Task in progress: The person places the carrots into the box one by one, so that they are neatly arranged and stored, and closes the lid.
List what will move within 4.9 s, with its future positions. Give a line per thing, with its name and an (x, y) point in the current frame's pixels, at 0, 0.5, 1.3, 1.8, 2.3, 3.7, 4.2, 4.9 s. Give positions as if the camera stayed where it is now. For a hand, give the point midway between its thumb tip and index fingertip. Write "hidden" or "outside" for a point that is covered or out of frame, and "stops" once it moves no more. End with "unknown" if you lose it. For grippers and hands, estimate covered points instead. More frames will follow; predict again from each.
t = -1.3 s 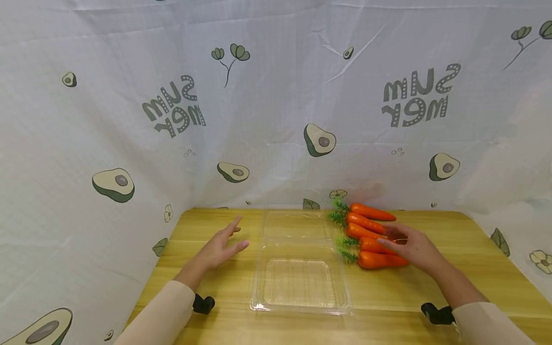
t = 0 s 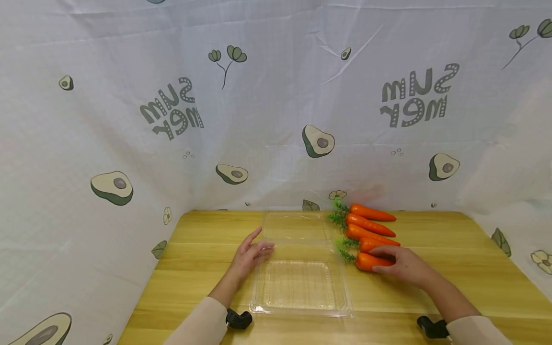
orange carrot with green top: (376, 263) (373, 264) (377, 265) (381, 261) (374, 254) (337, 261) (327, 267) (310, 280)
right hand: (381, 265) (378, 267) (382, 267) (388, 263) (381, 258) (345, 264) (333, 272) (317, 285)

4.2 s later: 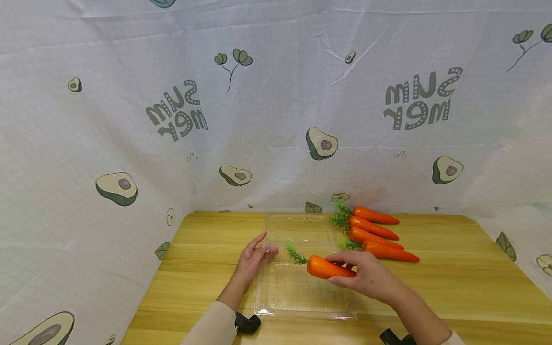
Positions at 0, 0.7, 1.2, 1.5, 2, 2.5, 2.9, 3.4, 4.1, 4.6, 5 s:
orange carrot with green top: (330, 269) (314, 283) (307, 291) (305, 295) (304, 301) stops
right hand: (337, 275) (320, 287) (311, 296) (308, 300) (307, 305) (310, 299) (326, 275) (350, 261) (377, 247) (390, 245) (398, 242)

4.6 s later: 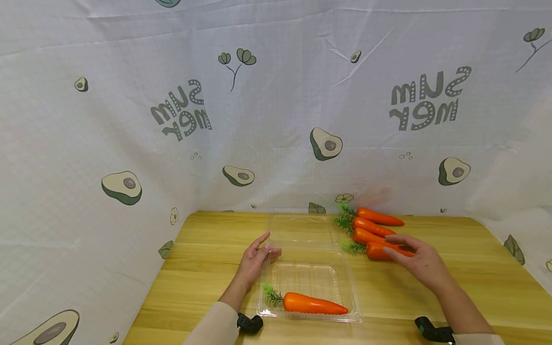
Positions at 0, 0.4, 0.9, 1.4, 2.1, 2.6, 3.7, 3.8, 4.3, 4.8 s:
orange carrot with green top: (389, 252) (389, 252) (389, 252) (387, 253) (387, 254) (392, 252) (380, 244) (378, 244) (372, 245) (363, 246)
right hand: (395, 247) (403, 244) (407, 247) (400, 253) (398, 257) (404, 253) (395, 249) (393, 249) (383, 249) (375, 250)

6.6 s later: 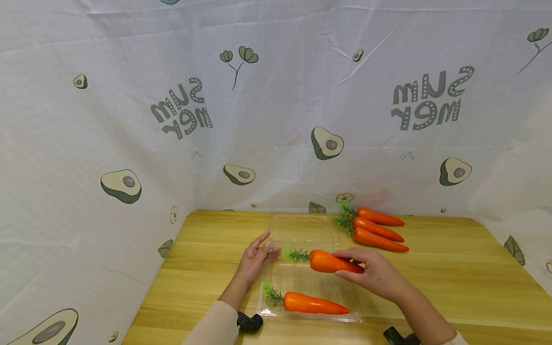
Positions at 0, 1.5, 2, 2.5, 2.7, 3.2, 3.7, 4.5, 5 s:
orange carrot with green top: (334, 264) (309, 285) stops
right hand: (345, 268) (317, 288) (318, 290) (327, 273) (339, 260) (371, 236) (386, 236) (393, 248) (393, 249)

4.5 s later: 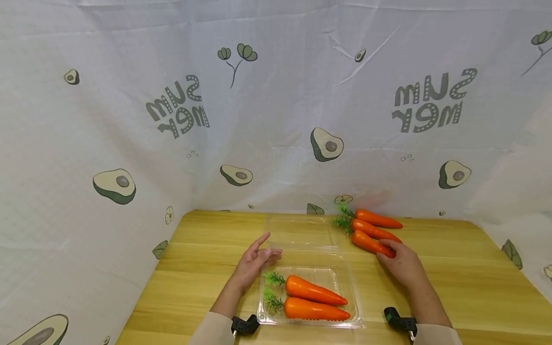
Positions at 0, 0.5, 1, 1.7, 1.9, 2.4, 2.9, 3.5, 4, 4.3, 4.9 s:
orange carrot with green top: (372, 244) (372, 244) (378, 237) (365, 233) (363, 233) (351, 237) (336, 242) (318, 260) (319, 270) (317, 275) (311, 274)
right hand: (391, 251) (391, 252) (397, 245) (384, 242) (381, 241) (371, 245) (357, 252) (339, 267) (339, 275) (337, 280) (333, 284)

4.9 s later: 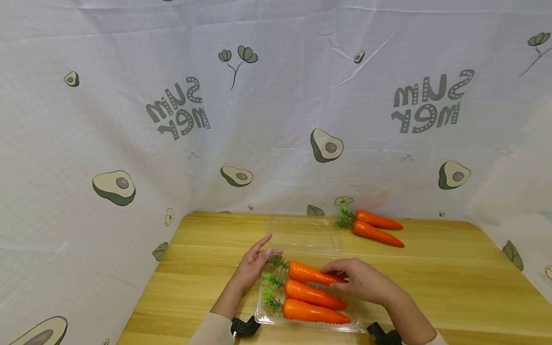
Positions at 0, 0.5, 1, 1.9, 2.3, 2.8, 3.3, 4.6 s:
right hand: (334, 285) (334, 286) (331, 287) (341, 261) (372, 236) (389, 231) (390, 237) (396, 235)

